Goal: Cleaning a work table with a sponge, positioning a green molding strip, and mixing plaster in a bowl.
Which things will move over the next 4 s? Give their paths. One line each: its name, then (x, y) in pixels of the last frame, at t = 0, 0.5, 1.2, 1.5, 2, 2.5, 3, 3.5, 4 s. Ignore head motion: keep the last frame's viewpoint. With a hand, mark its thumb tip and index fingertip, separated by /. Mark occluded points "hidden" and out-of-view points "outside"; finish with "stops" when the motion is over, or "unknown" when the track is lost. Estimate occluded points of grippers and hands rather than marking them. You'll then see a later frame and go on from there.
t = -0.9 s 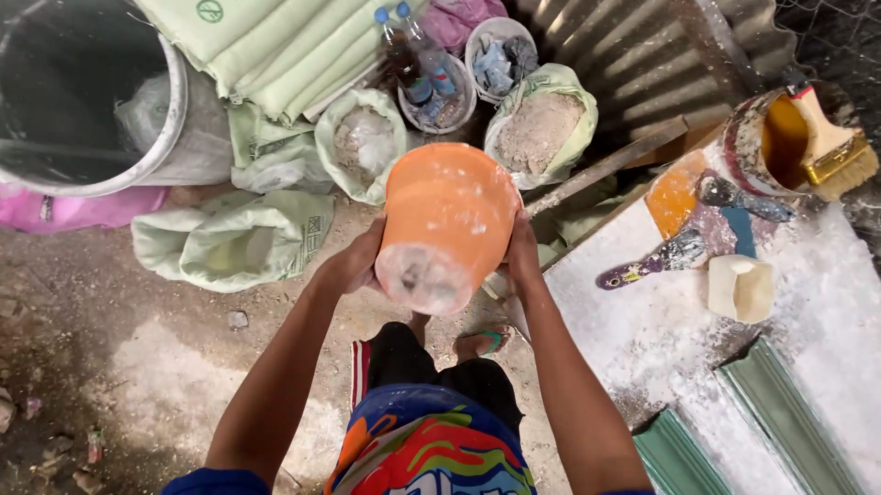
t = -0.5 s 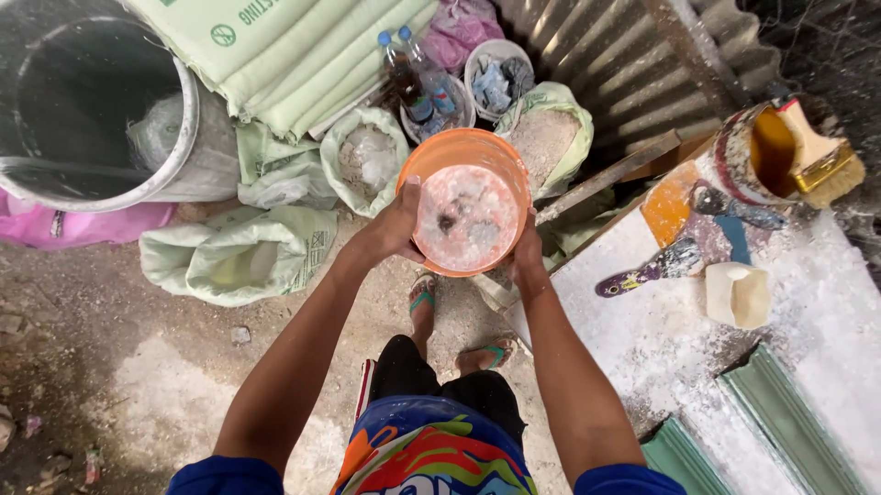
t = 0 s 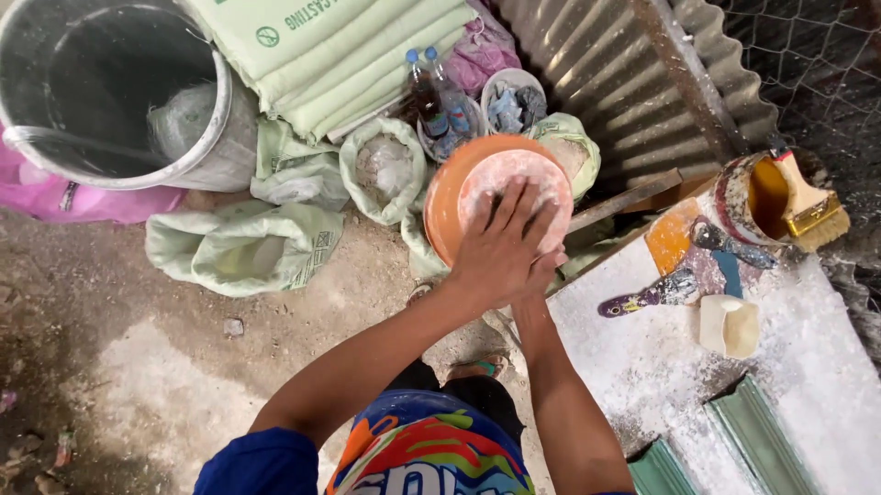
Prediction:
orange plastic bowl: (493, 197) (494, 214) (581, 307) (681, 396) (672, 410) (712, 379) (703, 370) (682, 354) (674, 361)
wide paintbrush with wooden handle: (805, 201) (805, 201) (805, 201) (805, 201) (805, 201) (793, 211) (778, 191) (868, 192) (668, 333)
purple-handled putty knife: (650, 294) (650, 294) (674, 283) (683, 279) (696, 274) (696, 265) stops
left hand: (562, 251)/(566, 199) (556, 250)/(560, 173) (490, 273)/(502, 265) (611, 316)/(613, 300) (656, 262)/(662, 254) (807, 195)/(757, 186) (792, 187)/(784, 196) (877, 214)/(867, 218) (696, 339)/(699, 339)
right hand: (541, 237)/(515, 235) (559, 257)/(537, 245) (691, 364)/(714, 328) (759, 482)/(798, 436) (741, 466)/(746, 420) (777, 411)/(774, 367) (773, 396)/(758, 356) (762, 397)/(732, 371) (714, 429)/(723, 391)

